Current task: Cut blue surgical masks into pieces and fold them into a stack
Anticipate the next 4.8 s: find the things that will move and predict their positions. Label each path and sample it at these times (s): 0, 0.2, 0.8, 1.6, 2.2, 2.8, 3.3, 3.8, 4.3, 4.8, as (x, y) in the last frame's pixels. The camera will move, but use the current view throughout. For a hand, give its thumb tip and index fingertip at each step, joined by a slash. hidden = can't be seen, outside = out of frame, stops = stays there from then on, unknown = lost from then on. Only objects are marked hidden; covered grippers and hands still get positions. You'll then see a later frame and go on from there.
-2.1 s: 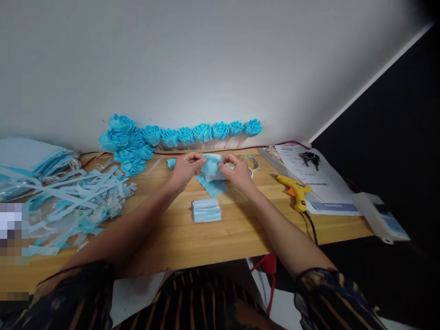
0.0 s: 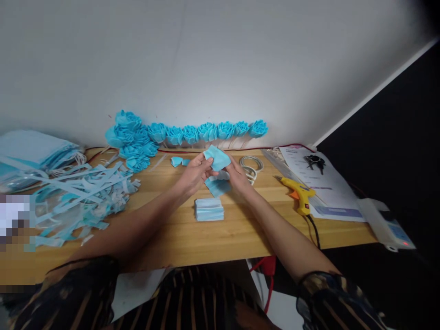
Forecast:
folded blue mask piece: (217, 159) (215, 158) (212, 154) (219, 165) (219, 167) (205, 151) (195, 137) (185, 134) (185, 136) (190, 138)
white-handled scissors: (248, 172) (248, 172) (248, 172) (248, 172) (248, 172) (244, 177) (261, 167) (195, 181) (196, 173) (196, 171)
left hand: (217, 157)/(215, 155) (217, 157)/(217, 153) (212, 154)/(209, 153) (214, 164)/(213, 166) (221, 171)/(219, 170) (208, 148)/(205, 149) (194, 137)/(189, 138) (184, 134)/(185, 133) (184, 135)/(183, 135) (193, 136)/(192, 139)
right hand: (223, 160)/(216, 150) (218, 166)/(212, 151) (222, 162)/(216, 162) (221, 166)/(219, 150) (218, 165)/(218, 167) (241, 177)/(238, 167) (256, 173)/(253, 158) (222, 171)/(205, 174) (215, 169)/(203, 171) (211, 168)/(202, 170)

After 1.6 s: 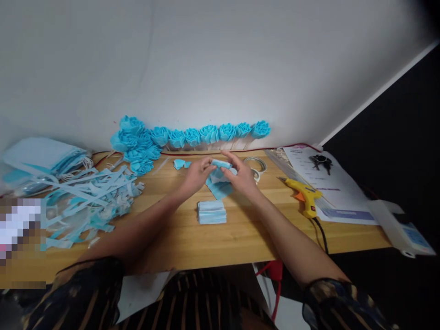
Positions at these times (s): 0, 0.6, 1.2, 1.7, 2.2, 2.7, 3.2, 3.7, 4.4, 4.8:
folded blue mask piece: (221, 165) (220, 167) (207, 151) (196, 138) (186, 135) (186, 137) (191, 139) (198, 144) (194, 142) (194, 142)
white-handled scissors: (255, 174) (255, 174) (246, 177) (263, 167) (191, 184) (193, 176) (193, 174) (203, 163) (202, 166) (202, 167)
left hand: (216, 165)/(215, 167) (223, 171)/(221, 170) (209, 149)/(207, 150) (195, 138)/(190, 139) (185, 135)/(186, 133) (185, 136)/(184, 136) (194, 137)/(193, 139) (198, 142)/(194, 143) (203, 144)/(197, 141) (203, 143)/(197, 141)
right hand: (222, 166)/(221, 150) (220, 166)/(220, 167) (243, 176)/(241, 166) (258, 172)/(255, 157) (222, 171)/(206, 174) (215, 170)/(204, 172) (212, 169)/(204, 171) (227, 160)/(210, 163) (224, 165)/(207, 167) (224, 165)/(206, 167)

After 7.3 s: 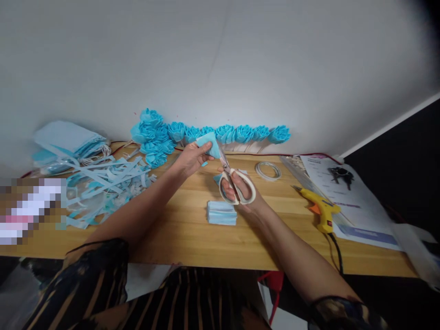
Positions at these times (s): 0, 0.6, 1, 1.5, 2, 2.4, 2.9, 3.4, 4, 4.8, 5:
folded blue mask piece: (210, 145) (214, 149) (215, 149) (213, 148) (213, 148) (213, 148) (219, 152) (219, 153) (218, 152) (218, 159) (221, 160)
white-handled scissors: (229, 172) (231, 172) (233, 171) (231, 172) (231, 172) (232, 171) (235, 171) (238, 171) (236, 171) (267, 178) (269, 178)
left hand: (217, 142)/(212, 145) (221, 148)/(218, 148) (221, 147)/(217, 148) (220, 147)/(216, 147) (216, 141)/(214, 145) (219, 141)/(216, 147) (224, 147)/(221, 154) (224, 148)/(222, 153) (222, 148)/(218, 152) (225, 153)/(218, 157) (229, 156)/(221, 160)
right hand: (231, 172)/(220, 173) (235, 170)/(223, 171) (236, 169)/(224, 172) (235, 170)/(222, 172) (234, 170)/(223, 172) (236, 170)/(223, 172) (238, 168)/(223, 170) (241, 167)/(226, 169) (239, 169)/(224, 171) (265, 182)/(260, 169) (268, 180)/(267, 168)

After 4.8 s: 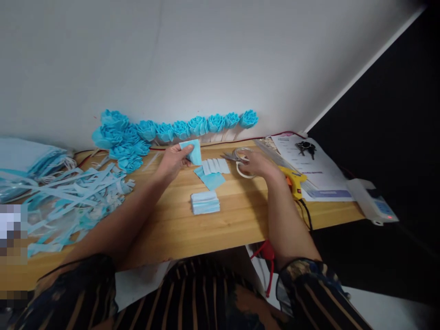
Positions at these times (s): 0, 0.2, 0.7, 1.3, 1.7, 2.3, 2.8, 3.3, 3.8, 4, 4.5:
folded blue mask piece: (192, 151) (195, 152) (199, 153) (202, 158) (204, 160) (207, 159) (200, 160) (205, 158) (208, 157) (203, 161) (206, 163)
left hand: (197, 144)/(193, 150) (200, 146)/(195, 152) (205, 151)/(200, 156) (204, 153)/(197, 157) (203, 151)/(199, 160) (201, 151)/(199, 160) (202, 147)/(201, 159) (203, 158)/(204, 157) (201, 155)/(202, 157) (202, 161)/(205, 159) (202, 155)/(206, 160)
right hand: (242, 166)/(237, 155) (245, 164)/(243, 153) (204, 151)/(204, 150) (203, 150)/(205, 148) (213, 149)/(213, 154) (221, 145)/(217, 145) (205, 159)/(200, 156) (212, 150)/(212, 139) (217, 148)/(218, 149) (209, 156)/(210, 156) (209, 157)/(209, 152)

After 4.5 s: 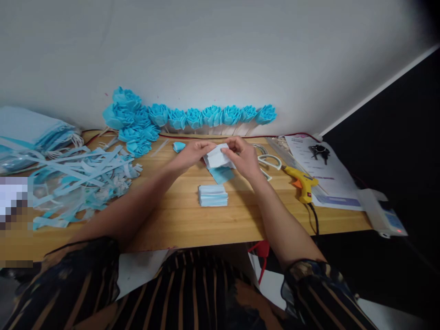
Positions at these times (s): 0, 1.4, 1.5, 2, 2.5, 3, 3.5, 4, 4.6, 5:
folded blue mask piece: (218, 156) (222, 149) (222, 147) (235, 166) (218, 199) (212, 194) (212, 193) (213, 195) (204, 198) hidden
stack of folded mask pieces: (213, 195) (213, 195) (213, 195) (213, 195) (213, 195) (213, 195) (213, 195) (213, 195) (204, 195) (205, 198)
left hand: (215, 146)/(219, 153) (221, 156)/(215, 159) (220, 156)/(215, 159) (213, 221)/(220, 209) (212, 231)/(213, 220) (209, 229)/(213, 224) (208, 225)/(214, 210) (209, 227)/(212, 212) (203, 207)/(199, 182) (199, 200)/(207, 186)
right hand: (222, 149)/(222, 145) (231, 142)/(229, 145) (229, 142)/(228, 145) (242, 158)/(245, 162) (218, 191)/(220, 195) (213, 188)/(215, 193) (213, 187)/(215, 192) (211, 189)/(207, 186) (208, 193)/(209, 191) (207, 201)/(205, 189)

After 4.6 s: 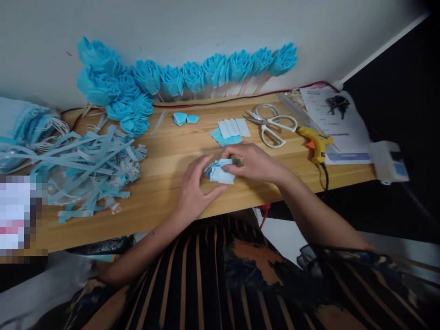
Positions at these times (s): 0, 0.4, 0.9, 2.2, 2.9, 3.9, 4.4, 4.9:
pleated mask piece, white on one side and blue on the other: (234, 127) (234, 127) (234, 127) (234, 127) (234, 127) (236, 126) (244, 109) (255, 102)
left hand: (222, 183)/(215, 158) (216, 176)/(222, 161) (219, 173)/(223, 156) (220, 186)/(222, 174) (221, 194)/(221, 178) (235, 209)/(234, 174) (235, 193)/(238, 164) (228, 122)/(233, 128)
right hand: (224, 168)/(224, 166) (225, 176)/(221, 164) (228, 172)/(229, 172) (219, 161)/(218, 165) (232, 171)/(222, 166) (239, 137)/(229, 131) (254, 101)/(252, 112) (269, 89)/(264, 105)

